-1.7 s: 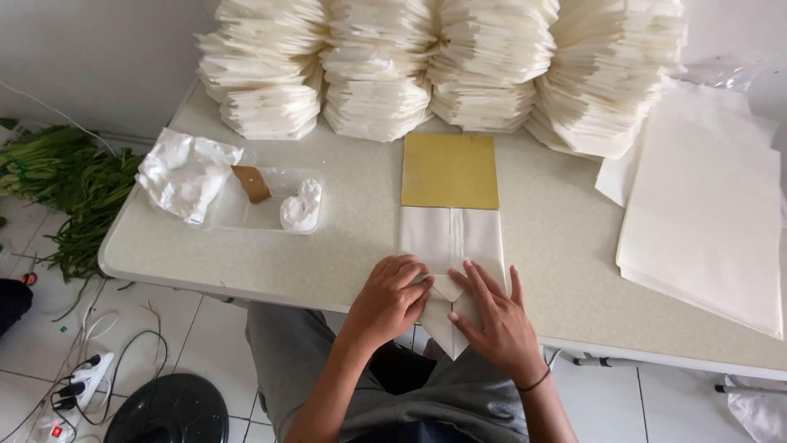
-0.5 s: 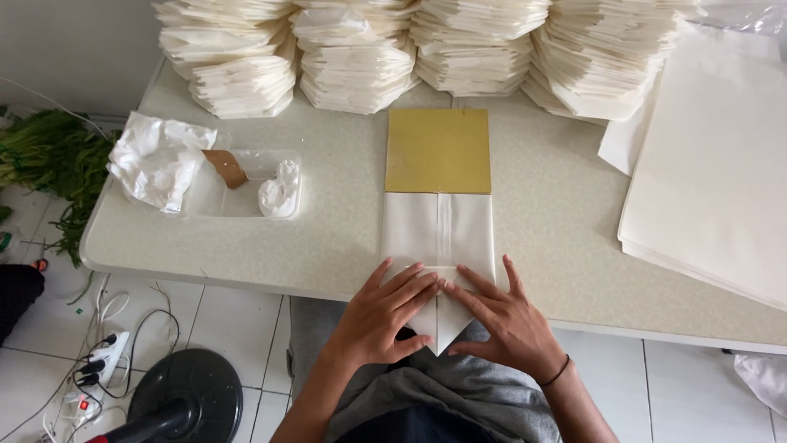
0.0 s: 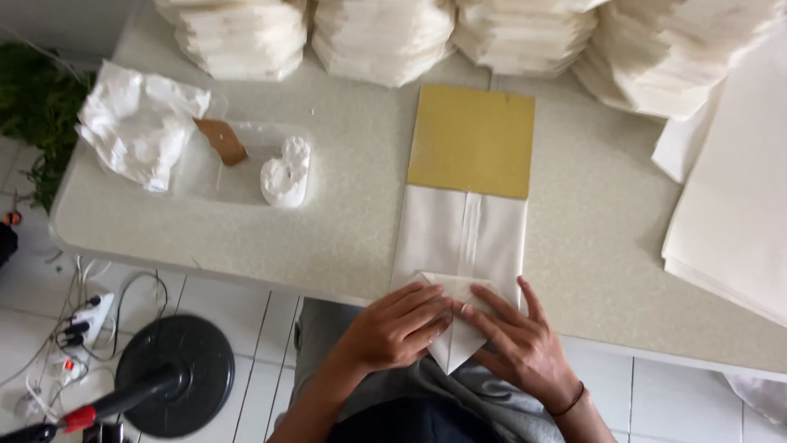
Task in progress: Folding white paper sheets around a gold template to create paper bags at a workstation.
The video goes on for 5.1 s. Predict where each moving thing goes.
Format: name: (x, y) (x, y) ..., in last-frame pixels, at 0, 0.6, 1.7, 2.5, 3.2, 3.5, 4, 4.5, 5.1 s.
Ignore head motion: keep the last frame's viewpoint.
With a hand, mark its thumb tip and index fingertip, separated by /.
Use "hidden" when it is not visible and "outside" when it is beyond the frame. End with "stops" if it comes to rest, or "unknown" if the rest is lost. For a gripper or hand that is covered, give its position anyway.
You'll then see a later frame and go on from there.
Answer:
folded white paper bag: (460, 261) (461, 262) (461, 256) (462, 248) (462, 234) stops
left hand: (434, 324)/(450, 318) (439, 342)/(452, 328) (447, 307)/(438, 310) (441, 294)/(441, 268) (440, 288)/(454, 270) (444, 315)/(451, 279) (457, 326)/(451, 274) (432, 325)/(413, 261) (427, 332)/(413, 275)
right hand: (474, 341)/(466, 311) (469, 344)/(460, 332) (456, 312)/(489, 266) (457, 298)/(481, 223) (465, 280)/(465, 253) (446, 329)/(462, 287) (434, 358)/(475, 290) (475, 353)/(527, 283) (453, 384)/(487, 307)

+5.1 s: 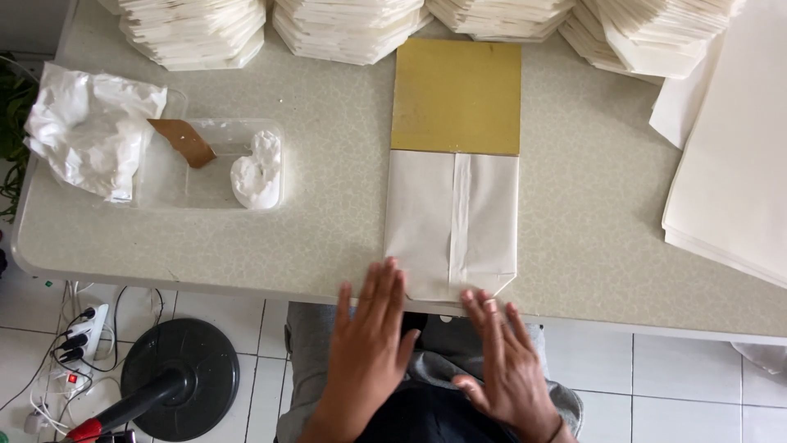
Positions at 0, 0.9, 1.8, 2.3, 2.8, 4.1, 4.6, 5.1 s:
gold cardboard template: (456, 118) (458, 120) (429, 32) (427, 51) (426, 57) (441, 110) (439, 160) (472, 174)
folded white paper bag: (453, 226) (471, 234) (507, 150) (508, 159) (508, 161) (679, 255) (578, 176) outside
left hand: (423, 329)/(404, 273) (425, 361)/(442, 314) (384, 60)/(381, 60) (384, 68)/(392, 76) (385, 72)/(385, 86) (375, 74)/(369, 71) (420, 108)/(398, 66) (413, 100)/(413, 72)
right hand: (453, 384)/(483, 301) (514, 293)/(581, 250) (551, 230)/(598, 201) (559, 226)/(626, 201) (559, 226)/(622, 201) outside (767, 237)/(781, 223) outside

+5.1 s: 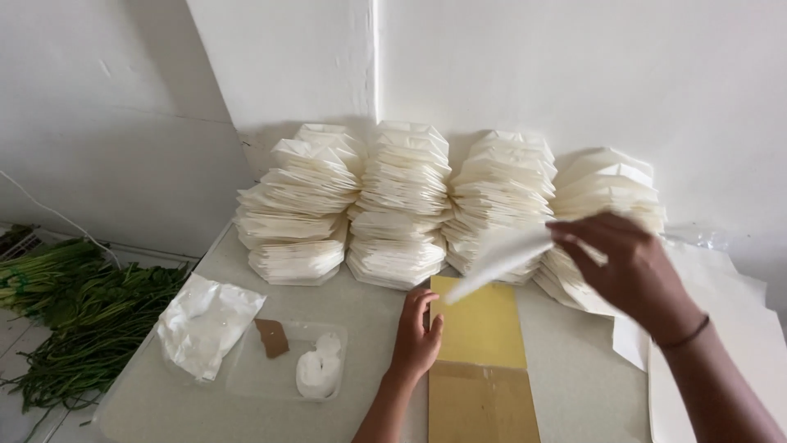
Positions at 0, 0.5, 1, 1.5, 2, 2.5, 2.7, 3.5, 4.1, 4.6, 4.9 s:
folded white paper bag: (502, 260) (466, 65) (399, 120) (385, 180) (411, 140) stops
white paper sheet: (732, 363) (732, 363) (732, 363) (732, 363) (732, 363) (732, 363) (732, 363) (732, 363) (732, 363) (732, 363) (749, 375)
left hand: (439, 314)/(439, 296) (440, 311)/(439, 295) (437, 309)/(438, 299) (436, 308)/(438, 299) (440, 312)/(440, 297) (444, 327)/(451, 310) (454, 335)/(459, 318) (454, 336)/(456, 325) stops
right hand: (555, 242)/(550, 226) (513, 30)/outside (418, 104)/(389, 57) (387, 161)/(387, 125) (435, 243)/(450, 197) outside outside (650, 399)/(725, 392) (753, 417)/outside (772, 430)/outside outside

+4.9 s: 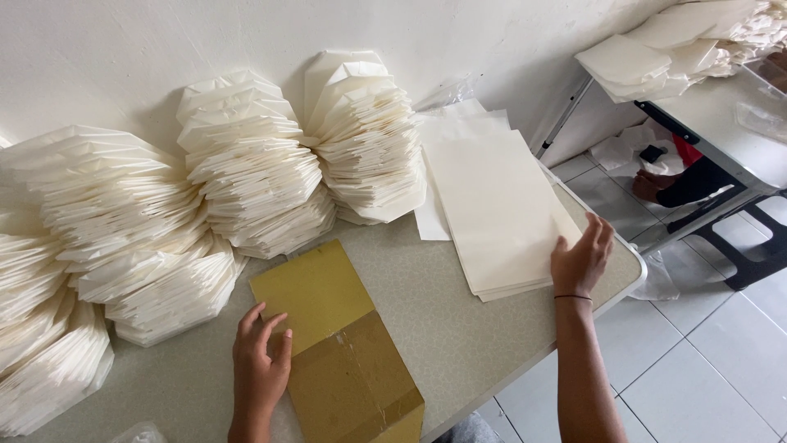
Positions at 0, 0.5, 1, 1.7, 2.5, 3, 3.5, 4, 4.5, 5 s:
gold cardboard template: (339, 346) (339, 346) (338, 343) (310, 358) (303, 363) (306, 355) (319, 356) (313, 358) (310, 363) (246, 331)
white paper sheet: (507, 209) (521, 214) (505, 237) (454, 333) (426, 338) (416, 347) (401, 352) (412, 344) (533, 258) (408, 220)
left hand: (287, 331)/(286, 317) (289, 333)/(281, 319) (274, 330)/(250, 311) (212, 336)/(215, 329) (195, 342)/(200, 339) (197, 341)/(201, 343) (215, 336)/(217, 340) (209, 337)/(213, 338) (224, 332)/(217, 326) (332, 332)/(269, 268)
right hand: (565, 237)/(589, 216) (592, 230)/(623, 231) (582, 290)/(603, 280) (440, 438)/(437, 408) (454, 430)/(436, 377) outside/(418, 407) (433, 370)/(462, 301) (454, 336)/(480, 271) (551, 181)/(567, 124) (429, 186)/(450, 84)

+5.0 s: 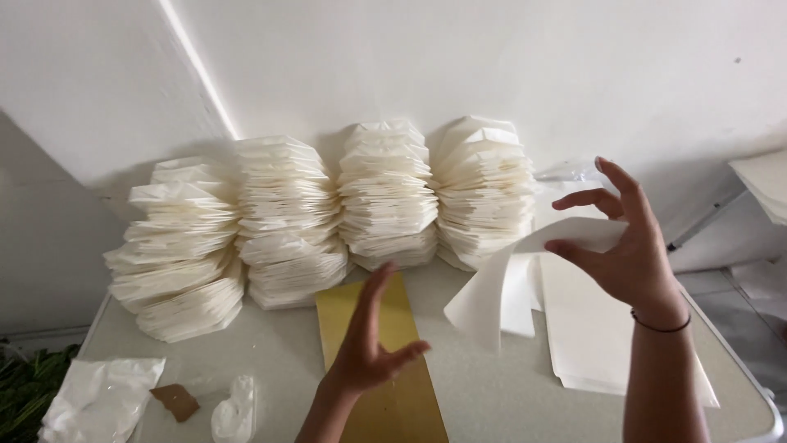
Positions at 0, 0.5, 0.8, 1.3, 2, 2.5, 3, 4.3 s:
white paper sheet: (516, 271) (473, 274) (451, 238) (431, 239) (424, 246) (424, 244) (427, 247) (449, 262)
left hand: (427, 344)/(393, 272) (420, 258)/(418, 271) (431, 267)/(430, 240) (402, 265)/(420, 234) (414, 266)/(417, 251) (396, 259)/(417, 260) (402, 262)/(412, 276) (409, 279)/(416, 285)
right hand: (549, 245)/(596, 164) (505, 214)/(592, 171) (408, 287)/(478, 211) (405, 274)/(466, 203) (417, 292)/(434, 219) (409, 295)/(427, 217) (412, 298)/(426, 221) (492, 247)/(546, 193)

